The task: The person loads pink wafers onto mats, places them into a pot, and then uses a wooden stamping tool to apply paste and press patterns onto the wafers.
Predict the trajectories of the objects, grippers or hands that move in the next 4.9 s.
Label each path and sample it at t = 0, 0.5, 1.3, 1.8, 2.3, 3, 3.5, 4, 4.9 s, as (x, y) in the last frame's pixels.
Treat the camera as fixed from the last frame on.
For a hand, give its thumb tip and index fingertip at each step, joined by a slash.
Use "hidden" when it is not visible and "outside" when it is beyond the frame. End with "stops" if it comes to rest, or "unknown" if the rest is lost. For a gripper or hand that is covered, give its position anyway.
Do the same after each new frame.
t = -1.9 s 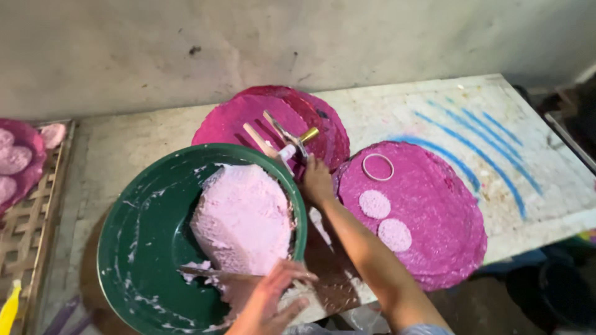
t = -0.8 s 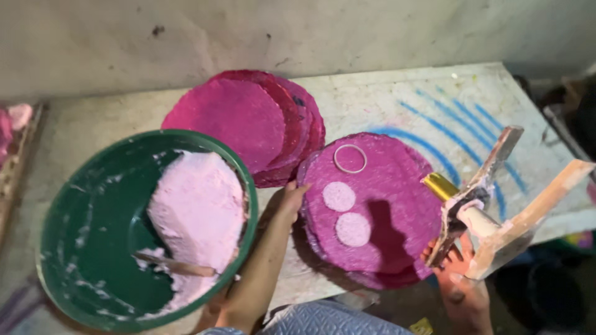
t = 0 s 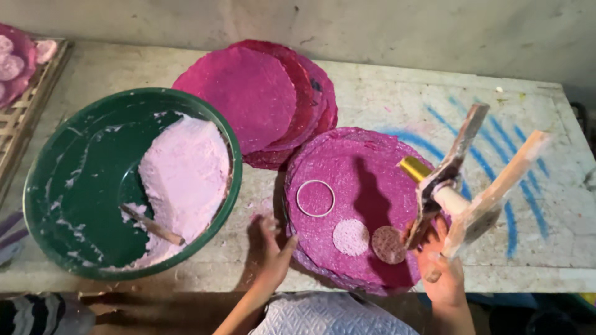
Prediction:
wooden dough press with brass barrel: (452, 200) (419, 198) (357, 186) (330, 173) (343, 174) (340, 173) (337, 171) (412, 192) (359, 163)
white ring mold: (316, 198) (314, 198) (318, 200) (318, 200) (318, 200) (318, 200) (318, 200) (318, 208) (327, 171)
left hand: (297, 236)/(278, 213) (318, 225)/(318, 208) (283, 144)/(295, 124) (257, 129)/(268, 126) (278, 132)/(289, 130) (271, 125)/(284, 128) (268, 113)/(294, 111) (319, 232)/(317, 174) (287, 102)/(310, 107)
right hand: (434, 255)/(433, 209) (408, 252)/(404, 208) (412, 213)/(406, 234) (366, 183)/(369, 223) (370, 184)/(384, 217) (367, 185)/(370, 212) (368, 188)/(373, 209) (455, 223)/(404, 222) (392, 169)/(384, 203)

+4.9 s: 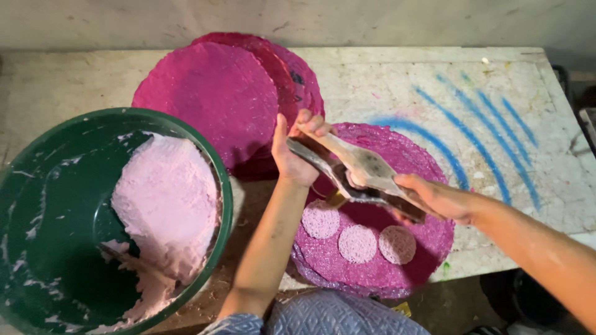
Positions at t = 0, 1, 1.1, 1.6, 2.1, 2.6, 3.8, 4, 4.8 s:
wooden dough press with brass barrel: (363, 175) (328, 158) (328, 163) (334, 156) (356, 154) (488, 211) outside outside outside
white ring mold: (326, 182) (326, 182) (326, 182) (326, 182) (326, 182) (341, 176) (358, 156) stops
wooden-handled spatula: (138, 265) (138, 265) (138, 265) (138, 265) (138, 265) (138, 265) (138, 265) (138, 265) (115, 238)
left hand: (276, 115)/(304, 120) (253, 117)/(267, 125) (254, 120)/(270, 129) (260, 116)/(276, 124) (288, 133)/(307, 127) (350, 195)/(328, 150) (185, 334)/(193, 325) (58, 311)/(74, 299) outside
right hand: (398, 176)/(392, 209) (353, 164)/(357, 175) (354, 168)/(356, 181) (362, 161)/(369, 181) (399, 179)/(382, 192) (513, 255)/(465, 246) outside outside/(193, 334) (143, 245)/(145, 236)

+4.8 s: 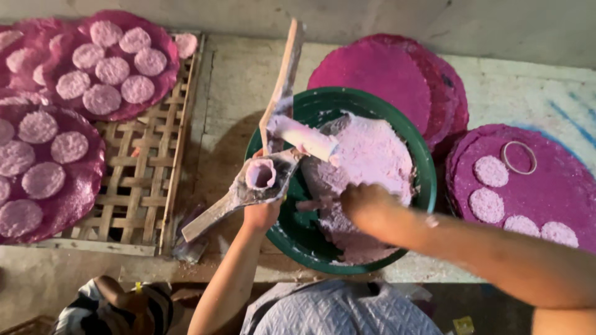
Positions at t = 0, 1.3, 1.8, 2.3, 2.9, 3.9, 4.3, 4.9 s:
wooden dough press with brass barrel: (265, 167) (321, 190) (301, 142) (316, 145) (304, 173) (313, 140) (289, 118) (451, 239)
wooden-handled spatula: (326, 203) hidden (345, 197) (364, 188) (376, 199) (361, 179) (355, 203) (358, 221)
left hand: (288, 176)/(275, 150) (330, 208)/(323, 174) (315, 157)/(285, 111) (317, 160)/(301, 108) (320, 189)/(319, 163) (326, 161)/(300, 99) (306, 136)/(296, 112) (428, 258)/(430, 244)
right hand: (356, 211)/(353, 204) (373, 219)/(360, 202) (362, 213)/(353, 187) (391, 214)/(381, 195) (435, 227)/(410, 193) (382, 205)/(378, 185) (383, 229)/(374, 210) outside/(532, 185)

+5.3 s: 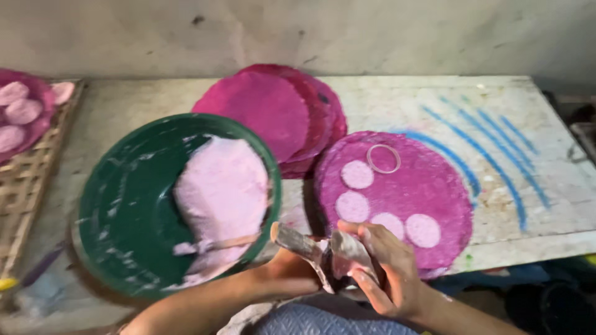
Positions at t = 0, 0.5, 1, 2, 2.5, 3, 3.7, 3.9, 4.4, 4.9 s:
wooden dough press with brass barrel: (331, 256) (446, 222) (473, 214) (449, 187) (411, 179) (383, 163) (380, 158) (372, 160) (379, 161) (380, 170)
white ring mold: (384, 158) (384, 158) (384, 158) (363, 186) stops
stack of magenta mats with wafers: (394, 203) (397, 203) (381, 210) (393, 184) stops
left hand: (342, 284)/(349, 274) (372, 180)/(373, 149) (315, 190)/(311, 180) (361, 205)/(352, 156) (350, 144)/(369, 121) (322, 130)/(325, 125) (321, 123)/(330, 122) (312, 122)/(323, 122) (318, 124)/(331, 124) (315, 101)/(349, 99)
right hand: (357, 272)/(366, 227) (478, 289)/(447, 239) (476, 268)/(464, 230) (455, 234)/(433, 210) (452, 195)/(425, 225) (414, 168)/(426, 206) (408, 169)/(418, 193) (400, 173)/(403, 196) (407, 172)/(414, 196) (419, 185)/(403, 195)

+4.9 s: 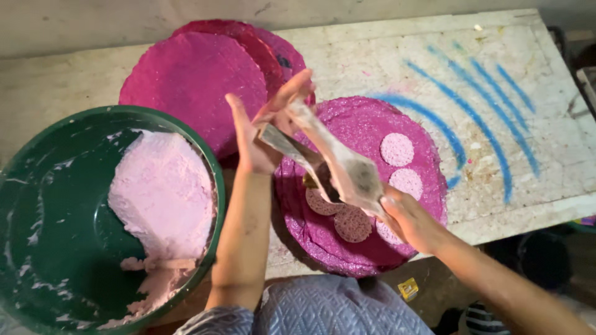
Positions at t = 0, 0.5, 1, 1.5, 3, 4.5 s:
wooden dough press with brass barrel: (343, 175) (447, 207) (493, 244) (409, 209) (377, 173) (485, 208)
white ring mold: (324, 197) (324, 198) (367, 186) hidden (362, 193) (356, 161)
left hand: (241, 104)/(293, 94) (325, 222)/(314, 161) (362, 209)/(369, 146) (352, 133)/(408, 126) (309, 124)/(324, 136) (371, 190)/(359, 124)
right hand: (386, 197)/(369, 203) (461, 247)/(420, 219) (506, 294)/(461, 252) (453, 236)/(426, 253) (410, 180)/(415, 200) (485, 247)/(443, 233)

